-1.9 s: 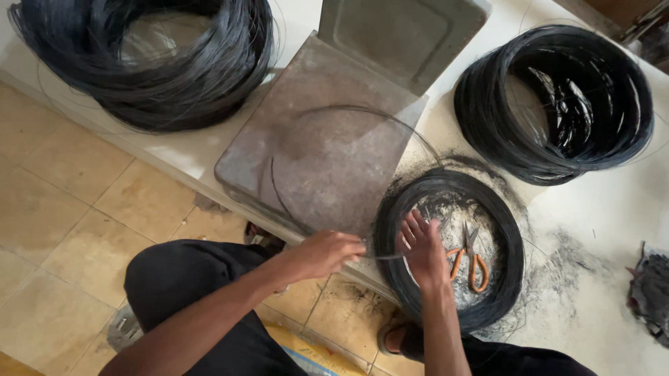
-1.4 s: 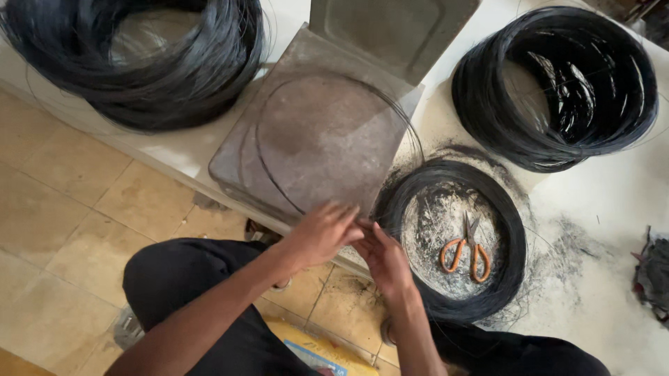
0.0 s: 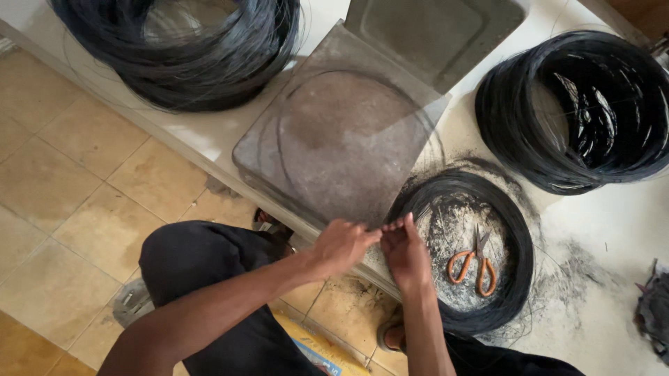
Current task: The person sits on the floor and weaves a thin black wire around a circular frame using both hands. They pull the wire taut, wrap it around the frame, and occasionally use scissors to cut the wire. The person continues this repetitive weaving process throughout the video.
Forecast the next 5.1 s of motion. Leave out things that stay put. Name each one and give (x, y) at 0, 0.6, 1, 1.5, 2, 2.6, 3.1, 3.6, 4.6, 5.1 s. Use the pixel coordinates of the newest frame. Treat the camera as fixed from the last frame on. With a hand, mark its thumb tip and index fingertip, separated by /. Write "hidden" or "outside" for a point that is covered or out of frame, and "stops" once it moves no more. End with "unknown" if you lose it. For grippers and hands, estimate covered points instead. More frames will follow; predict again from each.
thin black wire loop: (361, 151) (372, 153) (369, 151) (364, 155) (364, 155) (355, 155) (333, 150) (339, 151) (356, 150) (365, 153)
left hand: (370, 240)/(378, 235) (356, 236)/(372, 235) (334, 221)/(337, 210) (368, 237)/(371, 227) (364, 256)/(376, 205) (315, 248)/(341, 215) (361, 238)/(368, 222) (359, 242)/(370, 227) (362, 239)/(375, 228) (318, 224)/(343, 193)
right hand: (414, 216)/(400, 227) (418, 214)/(401, 212) (401, 211)/(400, 212) (400, 211)/(396, 211) (401, 212)/(396, 213) (400, 218)/(393, 215) (425, 218)/(403, 224) (417, 209)/(415, 210) (425, 234)/(418, 231) (456, 229)/(448, 225)

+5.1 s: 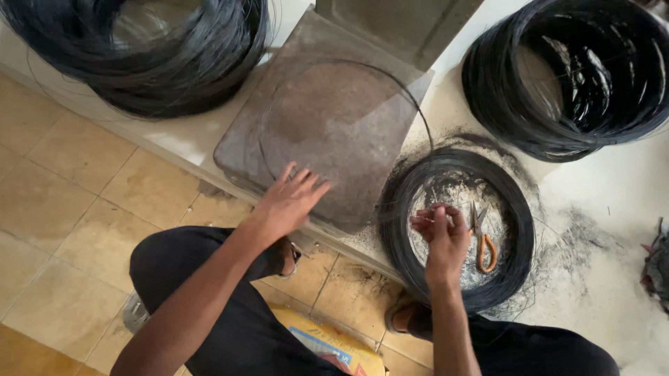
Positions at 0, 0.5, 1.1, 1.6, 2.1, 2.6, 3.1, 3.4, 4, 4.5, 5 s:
left hand: (304, 219)/(327, 186) (334, 208)/(336, 203) (364, 231)/(369, 212) (368, 231)/(366, 224) (365, 229)/(368, 226) (369, 232)/(363, 227) (363, 236)/(378, 234) (359, 231)/(379, 226) (371, 232)/(367, 236) (364, 228)/(373, 223) (371, 231)/(378, 216)
right hand: (444, 211)/(436, 208) (421, 218)/(419, 213) (418, 217)/(415, 213) (415, 222)/(415, 215) (412, 226)/(422, 222) (419, 236)/(410, 236) (404, 221)/(405, 218) (415, 226)/(410, 205) (411, 208)/(410, 201) (430, 220)/(419, 214) (411, 226)/(401, 217)

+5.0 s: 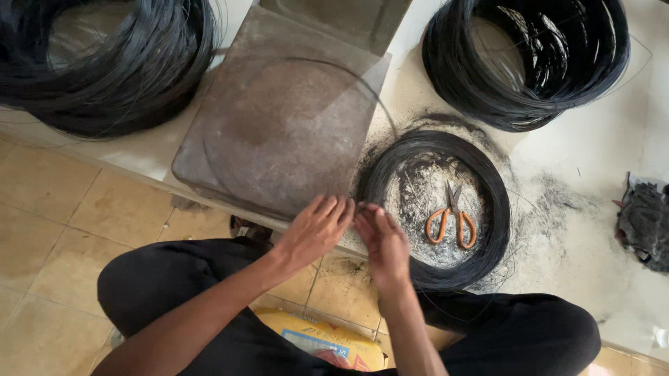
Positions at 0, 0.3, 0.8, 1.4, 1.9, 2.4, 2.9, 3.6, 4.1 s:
thin black wire loop: (300, 136) (290, 140) (292, 143) (300, 145) (288, 140) (290, 142) (310, 145) (296, 140) (292, 143)
left hand: (342, 225)/(348, 209) (336, 225)/(344, 208) (337, 231)/(347, 218) (340, 231)/(353, 216) (334, 225)/(349, 210) (335, 229)/(349, 216) (344, 236)/(359, 223) (345, 225)/(347, 212) (340, 235)/(345, 218)
right hand: (381, 215)/(370, 207) (369, 216)/(358, 210) (366, 211)/(363, 209) (385, 194)/(366, 210) (362, 216)/(362, 213) (358, 214)/(365, 214) (381, 200)/(362, 213) (361, 217)/(368, 206) (366, 208)/(358, 219)

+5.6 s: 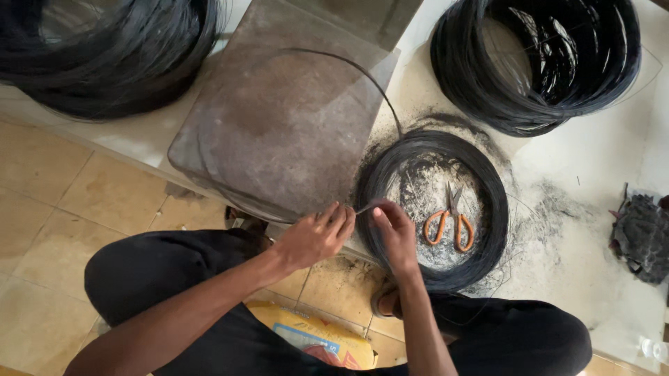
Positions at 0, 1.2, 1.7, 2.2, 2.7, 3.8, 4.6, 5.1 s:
thin black wire loop: (300, 136) (295, 138) (296, 138) (291, 137) (295, 136) (294, 138) (297, 105) (303, 107)
left hand: (344, 226)/(349, 214) (338, 232)/(351, 212) (337, 228)/(354, 211) (334, 227)/(350, 206) (336, 225)/(351, 207) (341, 234)/(352, 215) (314, 202)/(326, 179) (329, 194)/(328, 188)
right hand: (375, 210)/(372, 202) (387, 194)/(370, 201) (370, 194)/(364, 205) (374, 196)/(359, 199) (378, 199)/(367, 197) (396, 177)/(394, 177) (362, 189)/(359, 191) (367, 202)/(366, 198)

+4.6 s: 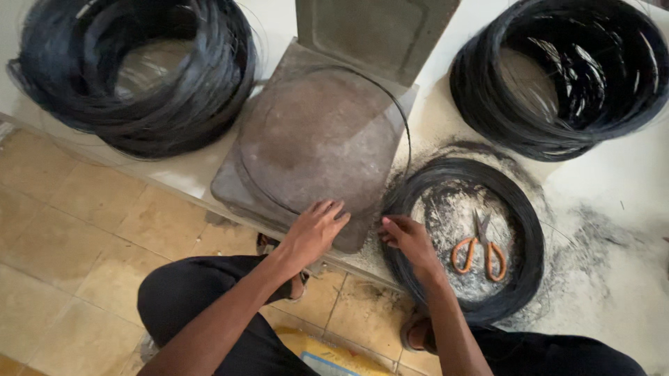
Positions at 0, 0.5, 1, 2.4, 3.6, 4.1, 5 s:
thin black wire loop: (323, 143) (327, 144) (322, 146) (370, 154) stops
left hand: (339, 230)/(351, 208) (354, 222)/(353, 216) (334, 225)/(340, 218) (453, 277)/(445, 259) (445, 267)/(441, 261) (457, 271)/(450, 262) (465, 291)/(459, 271)
right hand: (385, 218)/(383, 219) (390, 230)/(390, 226) (390, 238)/(390, 231) (485, 299)/(480, 295) (491, 273)/(492, 276) (508, 269)/(511, 268) (503, 269)/(522, 260)

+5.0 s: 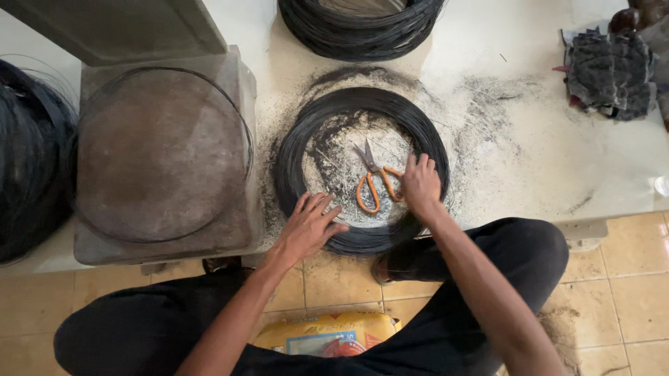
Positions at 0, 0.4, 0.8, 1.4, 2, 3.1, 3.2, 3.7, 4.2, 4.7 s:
left hand: (346, 228)/(340, 211) (337, 224)/(326, 217) (338, 228)/(333, 225) (344, 236)/(337, 235) (357, 263)/(350, 226) (291, 192)/(274, 189) (292, 190)/(279, 190) (283, 185)/(279, 190) (286, 189)/(283, 196) (378, 263)/(383, 238)
right hand: (402, 180)/(412, 163) (424, 145)/(431, 149) (421, 148)/(428, 147) (408, 162)/(409, 142) (382, 254)/(383, 240) (381, 258)/(375, 244) (381, 260)/(377, 243) (364, 259)/(366, 215) (436, 169)/(443, 170) (435, 175)/(446, 186)

